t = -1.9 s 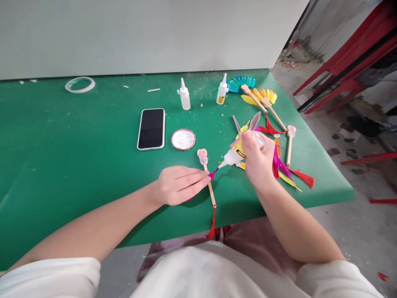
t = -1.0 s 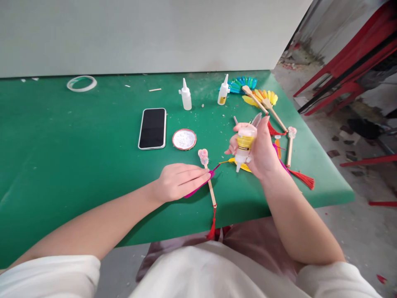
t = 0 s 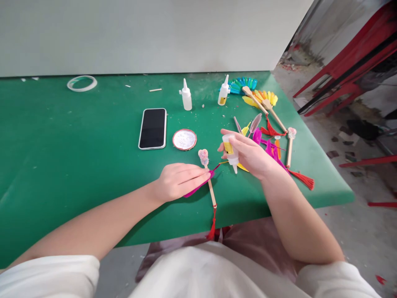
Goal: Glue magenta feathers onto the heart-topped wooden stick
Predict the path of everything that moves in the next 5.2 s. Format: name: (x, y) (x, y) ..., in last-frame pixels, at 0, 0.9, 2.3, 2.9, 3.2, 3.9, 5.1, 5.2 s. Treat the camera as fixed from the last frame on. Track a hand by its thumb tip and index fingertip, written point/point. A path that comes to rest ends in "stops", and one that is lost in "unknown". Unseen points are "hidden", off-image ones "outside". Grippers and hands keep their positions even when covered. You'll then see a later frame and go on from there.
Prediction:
white glue bottle with yellow label: (231, 151) (234, 148) (239, 149) stops
right hand: (229, 137)/(221, 132) (262, 115)/(227, 133) (249, 127)/(243, 144) (251, 127)/(245, 145) (251, 126)/(249, 145) (251, 128)/(247, 147) (244, 129)/(248, 147) (245, 130)/(249, 148)

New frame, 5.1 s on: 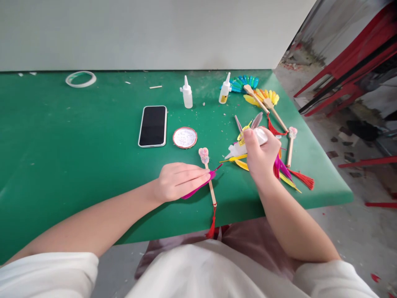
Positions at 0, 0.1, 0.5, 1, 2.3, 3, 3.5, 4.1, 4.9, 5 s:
white glue bottle with yellow label: (242, 147) (242, 147) (248, 140) (248, 123) (210, 162) (214, 158) (270, 132) (275, 144) (245, 148) (254, 148)
magenta feather: (198, 188) (197, 188) (194, 184) (183, 150) (184, 151) (186, 152) (190, 154) (187, 150) stops
magenta feather: hidden hidden hidden hidden (244, 148) (244, 148) (244, 148) (244, 148) (191, 165) (198, 190)
left hand: (203, 180)/(210, 180) (203, 179)/(209, 180) (199, 177)/(208, 174) (188, 150)/(183, 134) (189, 151)/(182, 133) (181, 143)/(177, 129) (184, 150)/(189, 141) (193, 162)/(205, 159) (203, 164)/(209, 160) (205, 178)/(213, 171)
right hand: (245, 128)/(250, 145) (247, 129)/(251, 147) (240, 129)/(253, 144) (245, 128)/(247, 123) (207, 173)/(205, 159) (209, 168)/(207, 161) (253, 138)/(257, 133) (263, 153)/(269, 145) (224, 158)/(229, 154) (241, 152)/(241, 152)

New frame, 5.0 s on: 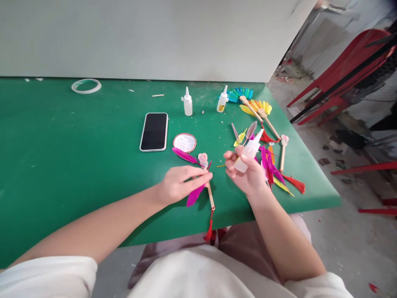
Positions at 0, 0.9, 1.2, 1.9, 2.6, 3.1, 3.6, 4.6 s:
white glue bottle with yellow label: (249, 153) (239, 157) (250, 155) (248, 158) (249, 157) (249, 156) (262, 142) (233, 147)
magenta feather: (196, 193) (197, 200) (198, 204) (200, 204) (199, 204) (199, 205) (199, 205) (195, 149)
left hand: (204, 180)/(211, 174) (204, 189)/(213, 188) (206, 192)/(215, 191) (206, 194)/(216, 191) (205, 193)/(215, 190) (206, 193)/(216, 191) (206, 196)/(216, 193) (202, 157)/(192, 128)
right hand: (237, 156)/(237, 157) (245, 155)/(238, 146) (255, 155)/(248, 147) (257, 151)/(247, 153) (262, 149)/(249, 153) (258, 148)/(250, 153) (271, 138)/(265, 139) (222, 153)/(230, 145)

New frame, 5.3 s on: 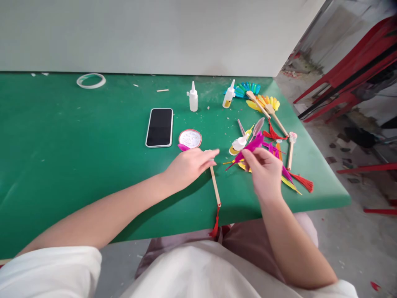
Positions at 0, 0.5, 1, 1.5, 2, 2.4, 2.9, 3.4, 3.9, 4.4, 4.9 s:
magenta feather: (185, 149) (186, 166) stops
magenta feather: (249, 148) (231, 160) (228, 163) (226, 162) (223, 160) (223, 161) (224, 160) (223, 161) stops
heart-topped wooden stick with red tassel: (215, 181) (210, 198) (209, 199) (210, 199) (209, 199) (209, 199) (210, 200) (209, 198) (205, 199) stops
left hand: (215, 167)/(222, 155) (204, 209)/(212, 199) (201, 207)/(210, 197) (204, 206)/(209, 196) (203, 204)/(208, 196) (204, 205)/(207, 196) (204, 205)/(208, 196) (201, 203)/(207, 195) (200, 194)/(207, 183) (200, 195)/(206, 183) (198, 188)/(204, 182)
right hand: (243, 151)/(244, 157) (225, 162)/(226, 163) (221, 164)/(224, 164) (220, 164)/(223, 166) (218, 164)/(223, 161) (217, 164)/(223, 161) (223, 163)/(225, 157) (226, 177)/(217, 170) (217, 185)/(209, 179) (216, 185)/(208, 179) (220, 186)/(210, 178)

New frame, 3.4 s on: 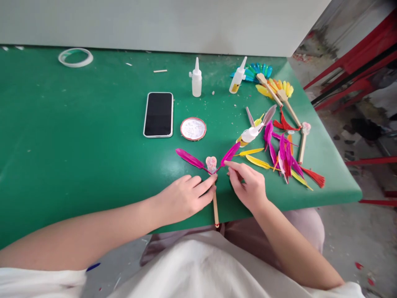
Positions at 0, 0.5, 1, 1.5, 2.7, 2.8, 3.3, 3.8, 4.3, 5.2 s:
left hand: (205, 198)/(212, 190) (204, 189)/(212, 177) (205, 190)/(211, 177) (202, 183)/(209, 176) (196, 175)/(206, 169) (193, 171)/(203, 165) (198, 172)/(207, 170) (197, 177)/(209, 172) (198, 183)/(208, 174) (203, 185)/(214, 177)
right hand: (233, 171)/(224, 164) (224, 179)/(214, 173) (222, 179)/(213, 173) (226, 180)/(216, 172) (217, 180)/(207, 174) (217, 181)/(207, 175) (217, 180)/(207, 173) (227, 179)/(215, 172) (223, 180)/(213, 174) (229, 175)/(219, 171)

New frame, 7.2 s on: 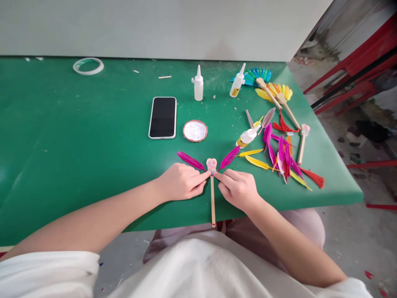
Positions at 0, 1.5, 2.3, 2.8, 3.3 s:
left hand: (203, 181)/(210, 174) (199, 174)/(212, 166) (202, 172)/(206, 171) (202, 172)/(206, 171) (205, 181)/(212, 175)

